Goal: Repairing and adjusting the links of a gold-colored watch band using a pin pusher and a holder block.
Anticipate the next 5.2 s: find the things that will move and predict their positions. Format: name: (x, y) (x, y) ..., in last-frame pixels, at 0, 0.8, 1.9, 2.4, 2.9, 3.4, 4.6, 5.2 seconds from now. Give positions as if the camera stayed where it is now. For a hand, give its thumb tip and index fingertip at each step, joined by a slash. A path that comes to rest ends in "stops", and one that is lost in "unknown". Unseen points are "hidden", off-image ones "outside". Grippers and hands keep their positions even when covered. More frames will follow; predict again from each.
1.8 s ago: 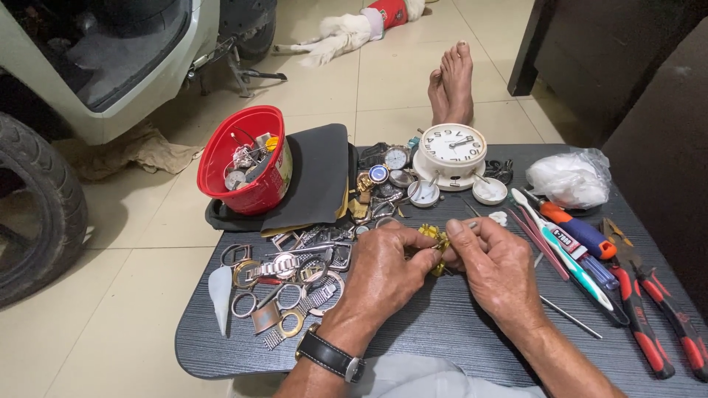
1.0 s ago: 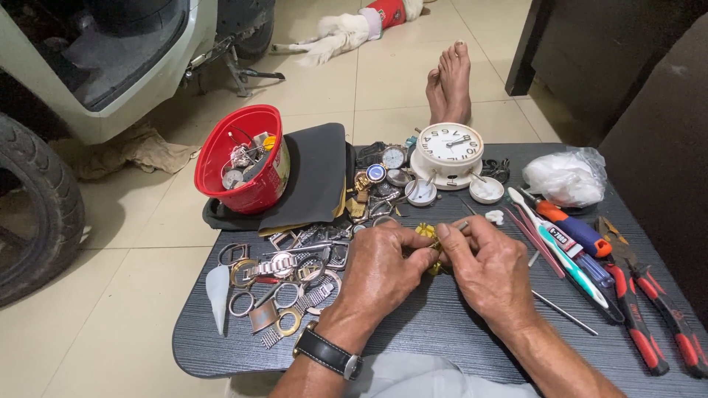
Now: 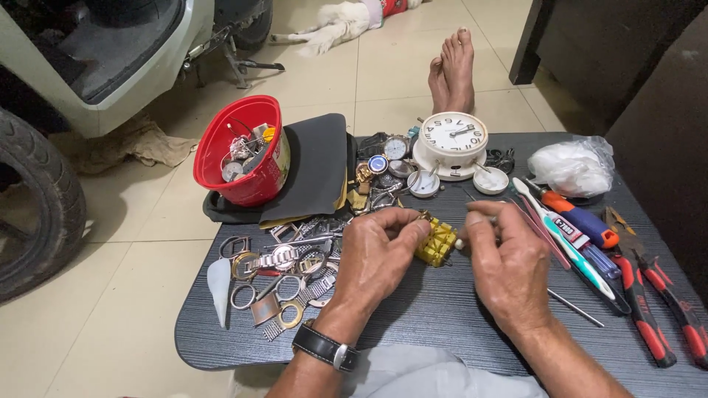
gold metal-band wristwatch: (424, 219) (402, 230) (397, 247) (419, 231) (428, 235) stops
yellow band holder block: (436, 241) (432, 238) (489, 209) stops
left hand: (421, 229)/(421, 225) (396, 217)/(408, 223) (396, 230)/(403, 208) (416, 242)/(403, 206) (420, 245)/(400, 213) (425, 247)/(412, 217) (428, 247)/(433, 242) (424, 247)/(431, 242)
right hand: (476, 214)/(470, 209) (432, 263)/(443, 211) (469, 238)/(460, 213) (430, 237)/(443, 210) (442, 236)/(450, 213) (445, 233)/(451, 212) (455, 214)/(446, 226) (458, 216)/(450, 234)

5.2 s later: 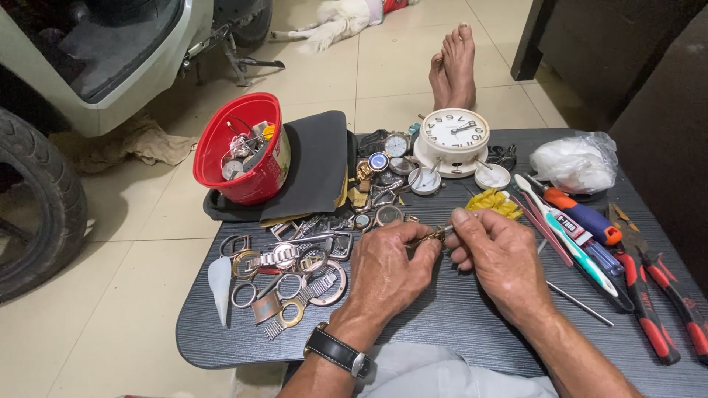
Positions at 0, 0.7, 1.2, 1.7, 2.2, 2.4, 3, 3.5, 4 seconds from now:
right hand: (461, 214)/(453, 232) (460, 213)/(453, 232) (460, 214)/(453, 233) (456, 218)/(451, 233) (455, 223)/(446, 231) (454, 224)/(445, 228) (450, 236)/(443, 230) (447, 242)/(440, 233) (447, 249)/(437, 238)

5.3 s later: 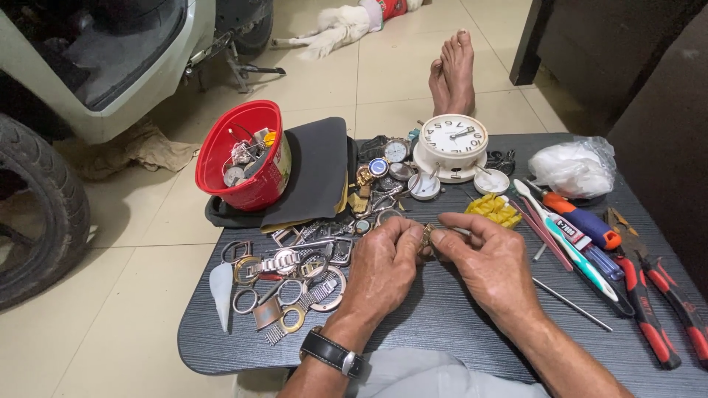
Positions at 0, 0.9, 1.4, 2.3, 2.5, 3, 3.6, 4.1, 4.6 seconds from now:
gold metal-band wristwatch: (427, 241) (428, 243) (430, 246) (433, 249) (433, 248) (437, 244) (436, 246) (420, 239) (421, 257)
left hand: (413, 232)/(426, 239) (415, 233)/(428, 242) (416, 235)/(430, 242) (421, 242)/(429, 251) (421, 240)/(430, 250) (426, 251)/(433, 246) (418, 247)/(428, 254) (414, 230)/(427, 232) (419, 233)/(430, 235)
right hand: (434, 240)/(447, 220) (433, 239)/(439, 223) (436, 237)/(447, 215) (442, 251)/(445, 222) (444, 250)/(449, 225) (441, 251)/(448, 224) (442, 255)/(446, 230) (452, 241)/(453, 221) (443, 243)/(447, 226)

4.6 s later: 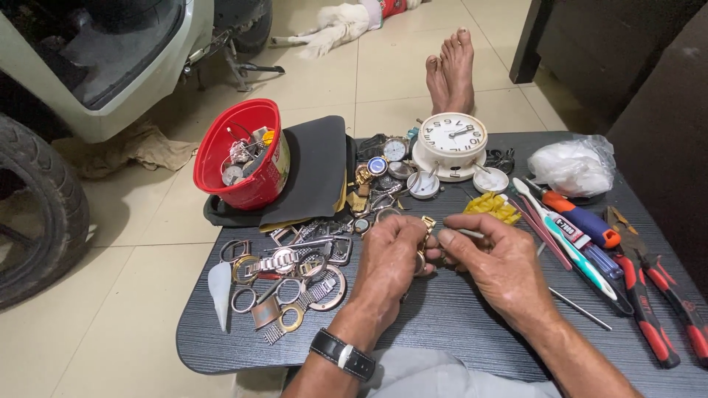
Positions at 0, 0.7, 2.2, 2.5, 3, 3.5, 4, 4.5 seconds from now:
gold metal-band wristwatch: (420, 254) (421, 261) (437, 258) (436, 258) (424, 257) (424, 259) (419, 258) (411, 254)
thin metal pin pusher: (469, 233) (473, 233) (482, 219) (480, 220) (447, 243) (444, 240) (440, 246) (448, 248)
small watchmaker's hammer: (553, 292) (553, 292) (553, 292) (553, 292) (553, 292) (553, 292) (553, 292) (511, 260)
left hand: (419, 230)/(430, 232) (427, 233)/(437, 237) (434, 243)/(441, 247) (434, 243)/(440, 248) (429, 231)/(434, 236) (427, 231)/(434, 234) (421, 226)/(426, 230) (406, 219)/(416, 221)
right hand: (442, 240)/(447, 223) (439, 236)/(445, 223) (446, 234)/(460, 201) (444, 235)/(457, 202) (459, 251)/(452, 236) (457, 248)/(449, 240) (452, 251)/(448, 244) (495, 259)/(508, 258)

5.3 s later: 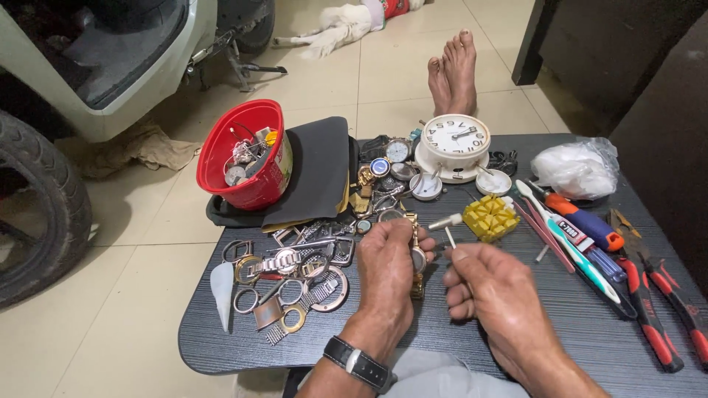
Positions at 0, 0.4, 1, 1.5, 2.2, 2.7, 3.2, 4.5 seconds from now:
gold metal-band wristwatch: (417, 259) (418, 259) (422, 253) (422, 252) (421, 252) (417, 253) (423, 249) (400, 246)
small watchmaker's hammer: (465, 282) (465, 293) (457, 299) (457, 298) (462, 292) (467, 291) (472, 287) (546, 273)
left hand: (408, 224)/(420, 227) (409, 226)/(418, 223) (411, 225)/(419, 225) (411, 223)/(419, 224) (412, 223)/(418, 222) (408, 227)/(413, 217) (419, 236)/(414, 211) (395, 230)/(390, 202)
right hand: (459, 258)/(443, 261) (450, 256)/(448, 255) (440, 258)/(434, 262) (443, 256)/(434, 255) (444, 253)/(443, 252) (447, 247)/(446, 249) (457, 245)/(450, 246) (447, 268)/(454, 253)

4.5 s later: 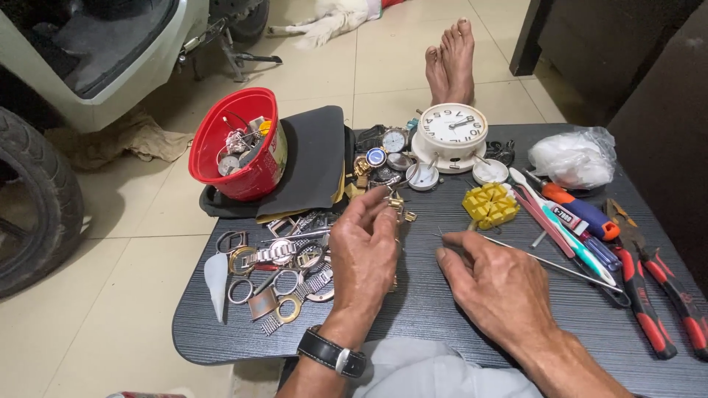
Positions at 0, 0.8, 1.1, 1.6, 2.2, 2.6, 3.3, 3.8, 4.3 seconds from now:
gold metal-band wristwatch: (396, 234) (399, 246) (399, 247) (406, 245) (408, 247) (405, 271) (406, 262) (414, 254) (420, 232)
left hand: (391, 218)/(386, 190) (389, 218)/(383, 193) (386, 218)/(381, 192) (400, 219)/(395, 190) (404, 222)/(397, 194) (400, 227)/(395, 199) (398, 223)/(394, 197) (410, 220)/(420, 214) (404, 219)/(417, 226)
right hand: (444, 256)/(451, 242) (421, 211)/(422, 212) (415, 211)/(418, 216) (427, 206)/(416, 217) (429, 205)/(421, 215) (418, 217)/(415, 220) (433, 222)/(428, 216) (431, 218)/(427, 214) (437, 214)/(431, 202)

